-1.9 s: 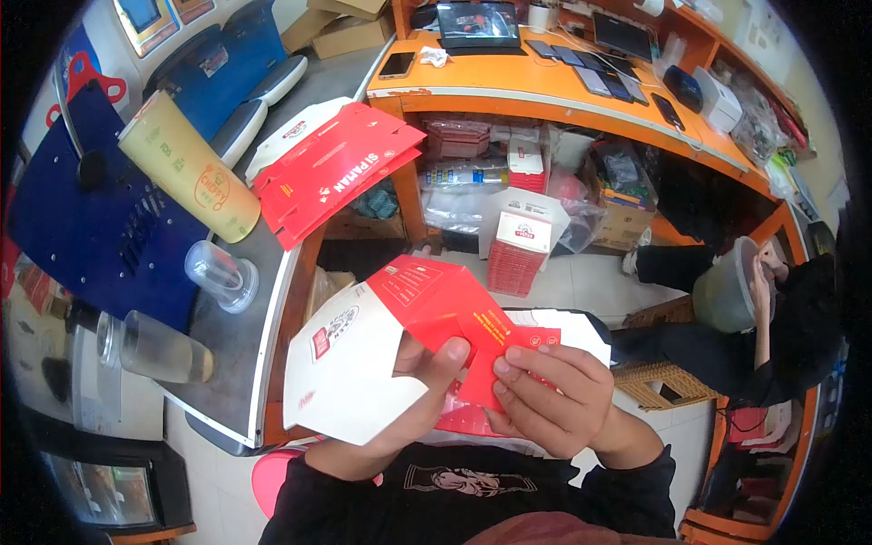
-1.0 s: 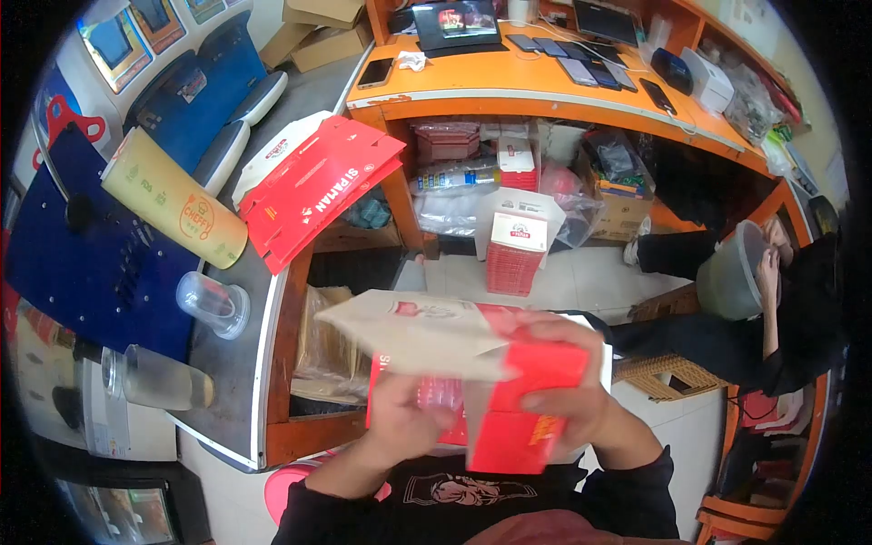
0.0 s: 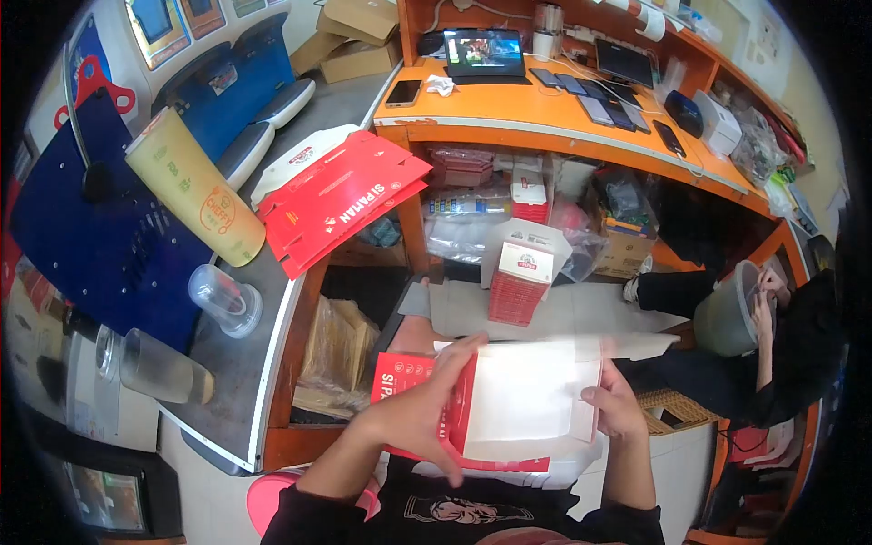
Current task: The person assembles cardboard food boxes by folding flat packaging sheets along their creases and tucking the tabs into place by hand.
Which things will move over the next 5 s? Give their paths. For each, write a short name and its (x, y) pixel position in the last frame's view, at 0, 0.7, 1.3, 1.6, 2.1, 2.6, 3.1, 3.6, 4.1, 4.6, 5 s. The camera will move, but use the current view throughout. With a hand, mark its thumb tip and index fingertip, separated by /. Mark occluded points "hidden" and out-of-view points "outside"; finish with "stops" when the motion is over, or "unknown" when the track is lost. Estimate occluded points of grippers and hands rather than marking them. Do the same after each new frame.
red and white cardboard food box: (529, 399) (531, 358) (558, 336) (614, 371) (595, 408) (583, 414) (574, 420) (572, 425) (571, 428) (569, 431) (567, 434)
stack of nested red food boxes: (422, 388) (422, 388) (422, 388) (422, 388) (422, 388) (422, 388) (480, 412) (485, 413) stops
left hand: (465, 472)/(483, 341) (486, 426)/(467, 317) (519, 398)/(499, 276) (602, 355)/(607, 303) (565, 388)/(554, 379) (565, 382)/(556, 377) (568, 384)/(554, 379) (575, 379)/(557, 382) (581, 380)/(554, 379) stops
right hand: (582, 395)/(576, 358) (565, 434)/(583, 351) (617, 431)/(647, 357) (580, 488)/(589, 437) (575, 468)/(572, 455) (549, 468)/(534, 459) (562, 447)/(536, 449) (559, 403)/(565, 388) (564, 398)/(565, 387) stops

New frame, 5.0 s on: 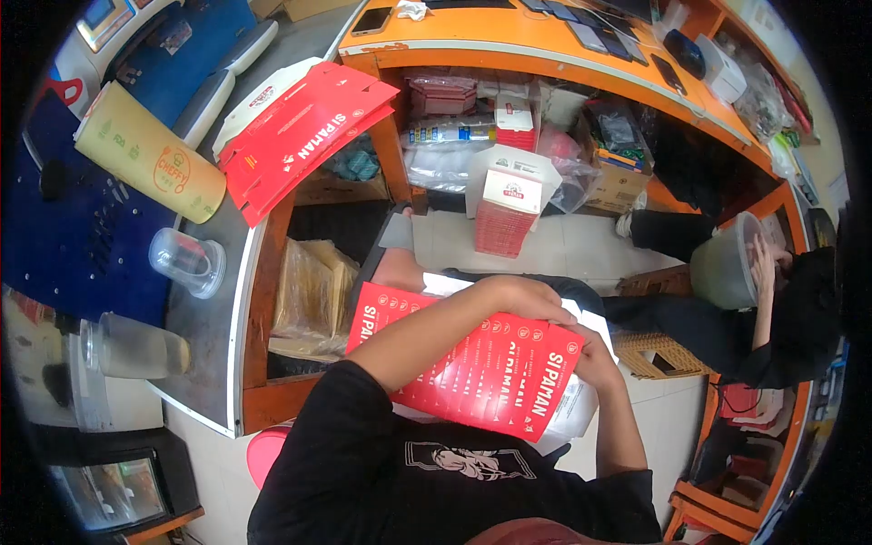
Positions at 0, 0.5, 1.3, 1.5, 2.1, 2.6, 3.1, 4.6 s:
left hand: (572, 322)/(547, 324) (574, 317)/(549, 324) (567, 330)/(543, 329) (557, 331)/(538, 325) (534, 334)/(538, 323) (519, 352)/(516, 318) (524, 358)/(520, 325) (425, 291)/(407, 290)
right hand: (556, 346)/(548, 328) (545, 345)/(547, 328) (549, 343)/(551, 323) (578, 331)/(568, 323) (543, 343)/(544, 332) (535, 393)/(534, 370) (564, 346)/(563, 327) (529, 330)/(524, 318)

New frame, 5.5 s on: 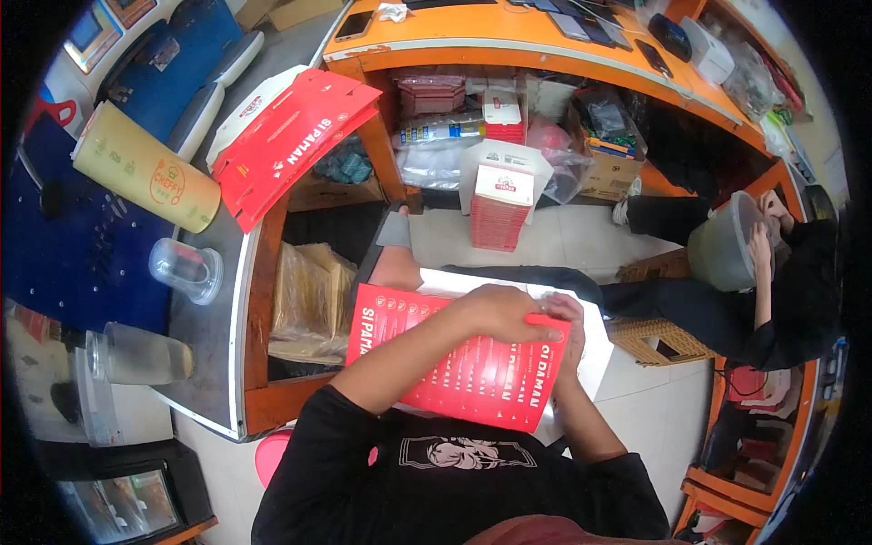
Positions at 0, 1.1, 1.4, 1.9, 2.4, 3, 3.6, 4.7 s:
red and white cardboard food box: (548, 373) (539, 362) (595, 346) (610, 377) (594, 384) (597, 371) (564, 347) (595, 385)
stack of nested red food boxes: (461, 362) (449, 353) (479, 349) (498, 364) (485, 366) (487, 355) (464, 349) (487, 371)
left hand: (555, 340)/(532, 325) (406, 276)/(388, 275) (381, 376)/(376, 310) (395, 415)/(396, 332) (395, 419)/(388, 339) (387, 403)/(391, 320) (374, 334)/(395, 319) (400, 333)/(427, 304)
right hand: (571, 320)/(550, 305) (562, 319)/(525, 334) (602, 335)/(569, 314) (605, 337)/(582, 335) (581, 348)/(559, 343) (623, 305)/(578, 320) (559, 407)/(559, 394) (567, 346)/(563, 325)

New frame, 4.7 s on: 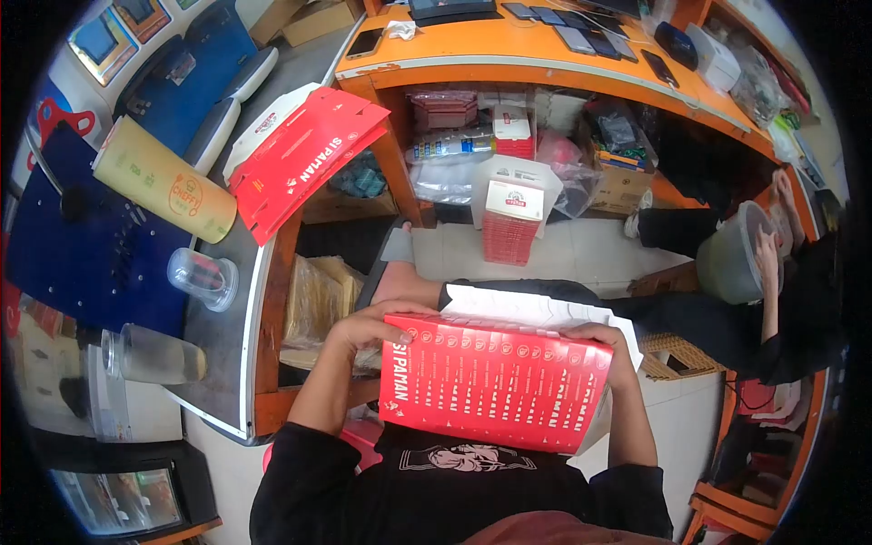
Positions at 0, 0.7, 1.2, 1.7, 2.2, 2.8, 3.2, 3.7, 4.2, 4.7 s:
red and white cardboard food box: (593, 395) (571, 371) (562, 368) (566, 369) (566, 371) (566, 369) (551, 419) stops
stack of nested red food boxes: (493, 381) (477, 365) (468, 364) (472, 365) (473, 365) (473, 366) (457, 404) stops
red and white cardboard box sheet: (302, 154) (302, 154) (302, 154) (302, 149) (280, 113) (248, 82) (164, 86) (474, 235) (473, 232) (496, 246)
left hand: (408, 343)/(435, 316) (409, 312)/(424, 303) (314, 174)/(295, 163) (307, 178)/(302, 170) (252, 147)/(254, 138) (220, 118)/(217, 122) (136, 108)/(139, 119) (323, 188)/(371, 180) (365, 260)/(381, 209) (418, 299)/(381, 244)
right hand: (570, 358)/(567, 338) (547, 326)/(543, 313) (587, 300)/(567, 292) (579, 296)/(550, 307) (586, 292)/(550, 310) (594, 285)/(557, 300) (570, 270)/(577, 240) (576, 299)/(582, 277) (525, 316)/(545, 268) (514, 358)/(524, 280)

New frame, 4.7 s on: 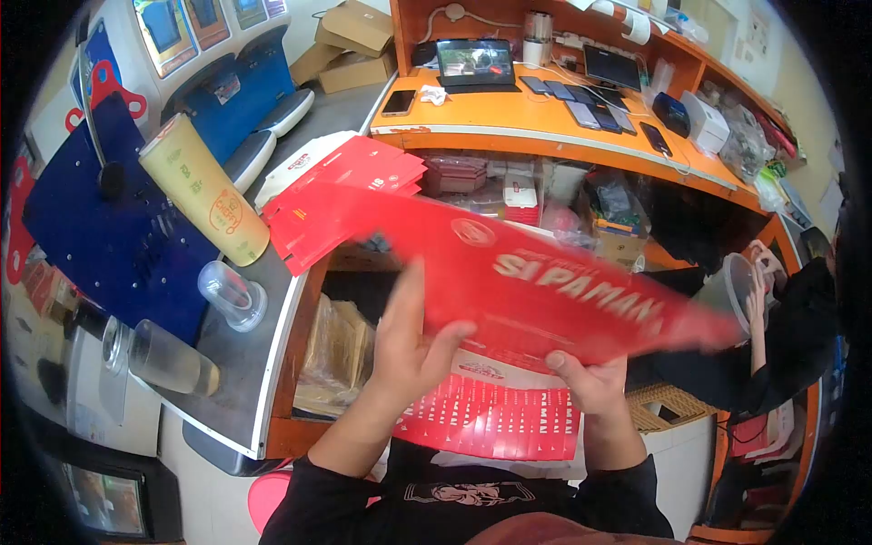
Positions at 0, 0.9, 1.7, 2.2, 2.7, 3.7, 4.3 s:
red and white cardboard box sheet: (525, 289) (558, 374) (587, 412) (615, 396) (576, 404) (553, 455) (537, 289)
left hand: (461, 327)/(439, 278) (509, 412)/(521, 393) (538, 456)/(516, 456) (586, 479)/(605, 472) (594, 482)/(606, 476) (545, 479)/(558, 445) (522, 290)/(542, 259)
right hand: (539, 376)/(549, 313) (614, 328)/(662, 245) (664, 346)/(677, 306) (751, 345)/(713, 298) (643, 480)/(643, 477) (569, 449)/(560, 388) (515, 415)/(536, 391)

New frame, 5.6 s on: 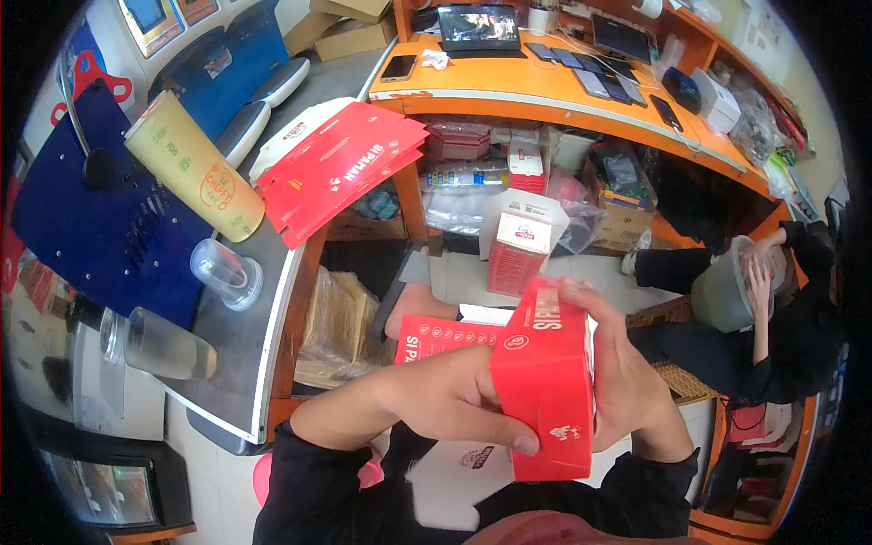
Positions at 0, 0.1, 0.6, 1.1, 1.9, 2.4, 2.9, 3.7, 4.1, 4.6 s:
red and white cardboard box sheet: (542, 388) (538, 401) (532, 292) (526, 340) (511, 348) (478, 346) (451, 372) (463, 302) (433, 307) (458, 315)
left hand: (528, 447)/(557, 420) (525, 424)/(553, 398) (545, 365)/(558, 334) (528, 401)/(548, 380) (523, 411)/(537, 393) (492, 406)/(501, 384) (477, 377)/(480, 363) (447, 275)/(460, 257) (479, 303)/(471, 275) (495, 333)/(487, 286)
right hand: (548, 428)/(567, 325) (555, 432)/(563, 304) (566, 289)/(527, 296) (575, 344)/(577, 297) (559, 385)/(546, 371) (542, 407)/(544, 392) (524, 391)/(483, 360) (501, 377)/(508, 348) (514, 346)/(522, 344) (501, 387)/(511, 338)

